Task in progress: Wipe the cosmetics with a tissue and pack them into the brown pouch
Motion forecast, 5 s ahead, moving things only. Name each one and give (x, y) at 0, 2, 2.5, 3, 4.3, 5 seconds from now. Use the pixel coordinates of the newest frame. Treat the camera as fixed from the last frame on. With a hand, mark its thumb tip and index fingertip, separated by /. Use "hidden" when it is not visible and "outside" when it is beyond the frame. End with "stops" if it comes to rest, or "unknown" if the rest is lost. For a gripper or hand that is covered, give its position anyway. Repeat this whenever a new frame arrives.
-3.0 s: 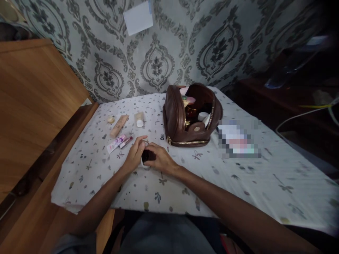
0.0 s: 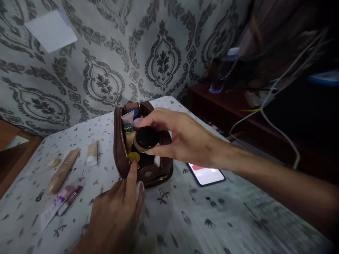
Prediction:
white tissue: (140, 188) hidden hidden hidden (73, 241) (92, 220)
small jar with dark lid: (146, 139) (142, 160) hidden hidden hidden hidden
small pale yellow jar: (54, 162) (54, 162) (54, 162) hidden (101, 201) (112, 191)
left hand: (139, 185)/(137, 156) (134, 189)/(137, 169) (80, 189)/(84, 178) (56, 164)/(57, 158) (74, 205)/(88, 199) (97, 223)/(91, 187)
right hand: (143, 147)/(141, 134) (178, 157)/(166, 163) unknown

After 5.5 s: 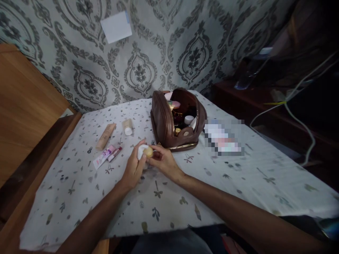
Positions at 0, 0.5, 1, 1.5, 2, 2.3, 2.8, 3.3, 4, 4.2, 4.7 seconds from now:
white tissue: (142, 152) (136, 163) (141, 161) (142, 160) (141, 156) (139, 161) (141, 160) (141, 160) (141, 160) (141, 160) (138, 163)
small pale yellow jar: (148, 152) (142, 159) (146, 150) (147, 152) stops
left hand: (143, 153)/(142, 141) (138, 148)/(142, 146) (138, 150)/(144, 145) (143, 156)/(143, 151) (144, 156)/(143, 146) (142, 154)/(140, 158) (144, 156)/(147, 149) (144, 155)/(146, 152) (145, 158)/(146, 149) (146, 159)/(146, 150) (146, 159)/(145, 152)
right hand: (143, 159)/(144, 148) (141, 168)/(142, 155) (149, 155)/(150, 148) (149, 156)/(144, 146) (149, 153)/(146, 150) (147, 153)/(148, 154) (144, 162)/(148, 150) (146, 158)/(144, 148) (147, 154)/(146, 153) (147, 155)/(147, 157) (145, 160)/(143, 157)

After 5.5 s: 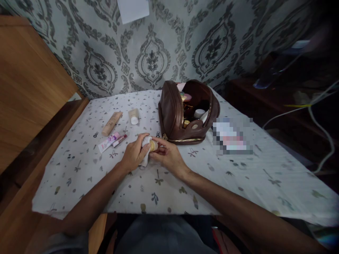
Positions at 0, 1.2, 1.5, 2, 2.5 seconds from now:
white tissue: (145, 150) (197, 138) (196, 131) (192, 135) (193, 134)
small pale yellow jar: (153, 145) (241, 92) (203, 103) (197, 113) hidden
left hand: (150, 144)/(150, 135) (199, 137)/(202, 116) (195, 134)/(202, 112) (191, 138)/(196, 117) (192, 134)/(192, 121)
right hand: (148, 155)/(148, 139) (237, 99)/(238, 85) (203, 107)/(202, 98) (195, 113)/(203, 114) (194, 117)/(195, 120)

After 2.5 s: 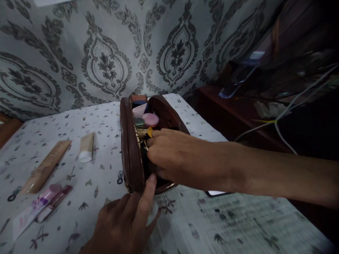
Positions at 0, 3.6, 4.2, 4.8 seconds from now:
left hand: (154, 205)/(153, 177) (148, 193)/(158, 175) (148, 196)/(157, 181) (149, 197)/(157, 181)
right hand: (156, 164)/(158, 171) (143, 119)/(132, 106) (141, 116)/(132, 107) (147, 114)/(135, 110)

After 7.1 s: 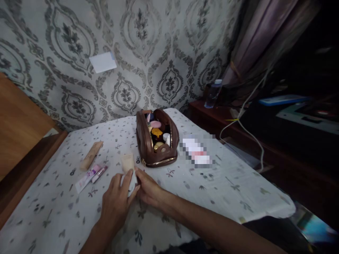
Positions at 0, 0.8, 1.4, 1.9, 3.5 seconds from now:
white tissue: (131, 186) (110, 161) (117, 170) (115, 169) (118, 173)
cream tube with white cap: (128, 167) (124, 181) (130, 179) hidden (130, 183)
left hand: (135, 183)/(132, 170) (111, 151)/(114, 151) (118, 167)/(122, 165) (115, 162)/(117, 158) (123, 172)/(122, 171)
right hand: (132, 165)/(127, 169) (122, 180)/(120, 185) (126, 176)/(124, 180) unknown

